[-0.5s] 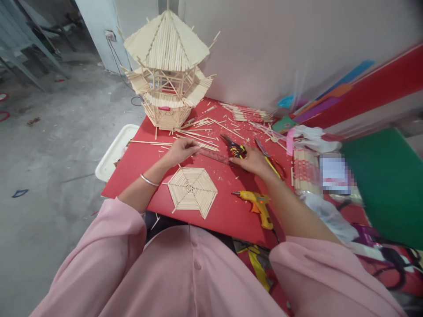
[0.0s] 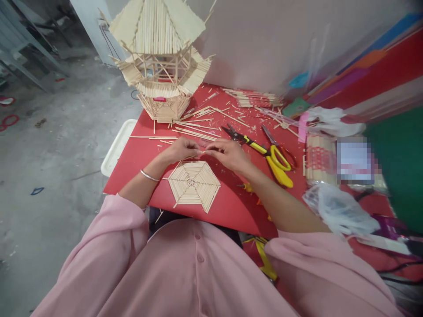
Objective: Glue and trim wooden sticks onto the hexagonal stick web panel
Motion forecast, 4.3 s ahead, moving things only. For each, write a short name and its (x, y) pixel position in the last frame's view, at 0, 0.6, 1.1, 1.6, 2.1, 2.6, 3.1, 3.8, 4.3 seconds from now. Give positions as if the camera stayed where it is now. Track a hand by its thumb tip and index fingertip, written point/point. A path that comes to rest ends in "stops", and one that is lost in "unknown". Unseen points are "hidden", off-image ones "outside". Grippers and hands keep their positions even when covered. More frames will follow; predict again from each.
black and yellow cutting pliers: (238, 137) (238, 137) (238, 137) (238, 137) (238, 137) (238, 137) (240, 137) (209, 141) (205, 140)
short wooden stick: (202, 151) (198, 159) (198, 160) (199, 160) (199, 160) (203, 143) (196, 136) (193, 129) (193, 132)
left hand: (202, 154)/(199, 157) (189, 158)/(191, 161) (191, 160)/(192, 162) (190, 159)/(192, 162) (190, 159)/(191, 162) (201, 145)/(202, 146) (203, 135)/(199, 136) (199, 130)/(196, 133) (197, 132)/(194, 137)
right hand: (204, 150)/(202, 152) (203, 158)/(202, 159) (203, 159)/(202, 160) (205, 159)/(203, 160) (206, 160)/(204, 161) (216, 140)/(217, 136) (241, 150)/(246, 151) (216, 159)/(213, 141) (210, 158)/(210, 138)

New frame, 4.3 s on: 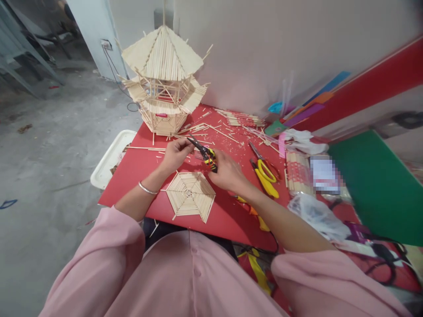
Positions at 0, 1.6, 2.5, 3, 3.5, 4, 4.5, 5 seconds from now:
black and yellow cutting pliers: (206, 153) hidden (230, 152) stops
short wooden stick: (192, 145) (197, 151) (197, 166) (197, 170) (197, 171) (197, 171) (196, 172) (196, 163)
yellow hot glue gun: (254, 210) (254, 210) (254, 210) (254, 210) (268, 196) (270, 179) (251, 173) (265, 184)
left hand: (196, 146)/(193, 150) (199, 154)/(201, 154) (195, 167)/(192, 170) (190, 170)/(191, 173) (191, 170)/(189, 173) (191, 170)/(188, 173) (188, 171)/(189, 174) (192, 165)/(190, 166)

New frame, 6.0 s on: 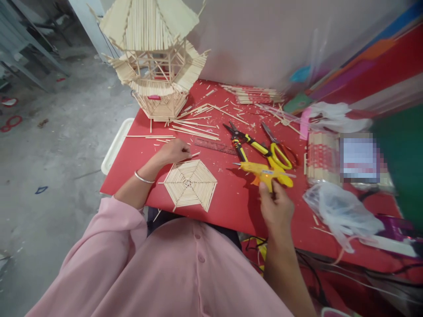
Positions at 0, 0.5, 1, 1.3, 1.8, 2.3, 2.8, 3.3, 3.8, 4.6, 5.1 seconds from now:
short wooden stick: (194, 155) (195, 156) (196, 158) (193, 153) (185, 144) (186, 145) (187, 146) (189, 148) (191, 152) (188, 144) (188, 144)
yellow hot glue gun: (263, 173) (253, 169) (241, 168) (226, 160) (200, 155) (200, 154) (201, 155) (204, 156) (214, 156) (228, 156) (229, 156)
left hand: (189, 156)/(184, 160) (190, 157)/(186, 161) (187, 158)/(188, 162) (190, 155)/(186, 158) (182, 150)/(181, 153) (183, 152)/(182, 153) (182, 152)/(184, 154) (184, 153)/(185, 155) (185, 155)/(185, 159) (183, 159)/(186, 163) (183, 159)/(186, 162)
right hand: (261, 181)/(262, 180) (251, 180)/(250, 174) (239, 176)/(241, 173) (218, 169)/(228, 164) (203, 166)/(208, 159) (203, 166)/(207, 161) (204, 166)/(207, 160) (206, 166)/(209, 159) (216, 167)/(220, 160) (226, 166)/(232, 160) (226, 166)/(233, 159)

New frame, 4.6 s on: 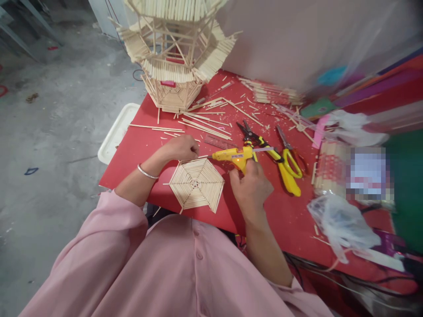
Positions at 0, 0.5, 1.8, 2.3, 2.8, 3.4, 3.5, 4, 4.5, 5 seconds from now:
short wooden stick: (198, 141) (198, 141) (197, 141) (196, 140) (198, 149) (202, 164) (203, 166) (204, 171) stops
yellow hot glue gun: (239, 158) (239, 158) (260, 200) (272, 205) stops
hexagonal stick web panel: (195, 184) (195, 184) (195, 184) (195, 184) (194, 187) (198, 196) (198, 197) stops
left hand: (191, 157)/(194, 161) (191, 156)/(193, 160) (193, 152)/(192, 157) (190, 147)/(186, 153) unknown
right hand: (236, 168)/(242, 162) (236, 168)/(243, 161) (252, 198)/(256, 190) (220, 166)/(219, 168) (221, 202)/(215, 196) (217, 204)/(211, 200) (218, 206)/(211, 200) (220, 210)/(211, 204) stops

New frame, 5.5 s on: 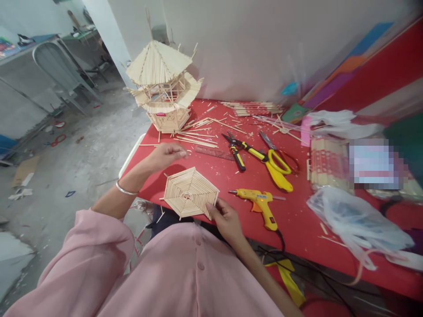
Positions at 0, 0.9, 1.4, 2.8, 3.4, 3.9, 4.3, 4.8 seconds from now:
hexagonal stick web panel: (188, 195) (197, 173) (194, 163) (183, 178) (186, 177) stops
left hand: (188, 157)/(187, 158) (159, 173)/(187, 172) (178, 175)/(187, 163) (177, 173)/(181, 176) (186, 166)/(187, 171) (186, 165)/(189, 168) stops
right hand: (206, 202)/(203, 201) (207, 189)/(208, 190) (200, 184)/(201, 181) (216, 188)/(212, 185) (242, 178)/(238, 175) (251, 153)/(251, 148) (232, 162)/(247, 145) (233, 165)/(246, 144)

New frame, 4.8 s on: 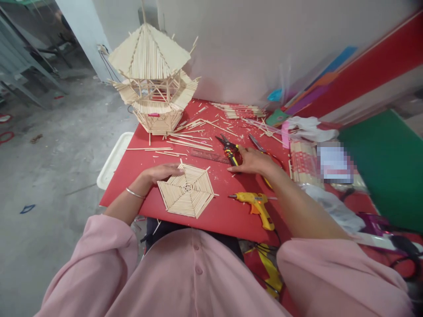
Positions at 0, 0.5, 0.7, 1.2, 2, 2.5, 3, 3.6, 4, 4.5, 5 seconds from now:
black and yellow cutting pliers: (229, 148) (229, 148) (230, 147) (229, 148) (229, 147) (229, 147) (229, 147) (229, 147) (231, 150) (232, 155) (207, 168)
right hand: (227, 168)/(237, 147) (228, 169)/(238, 148) (227, 168)/(237, 146) (227, 168)/(238, 146) (227, 164)/(238, 146) (263, 154)/(272, 149) (267, 161)/(267, 155) (226, 164)/(232, 150) (227, 168)/(242, 151) (235, 168)/(231, 158) (230, 182)/(210, 158)

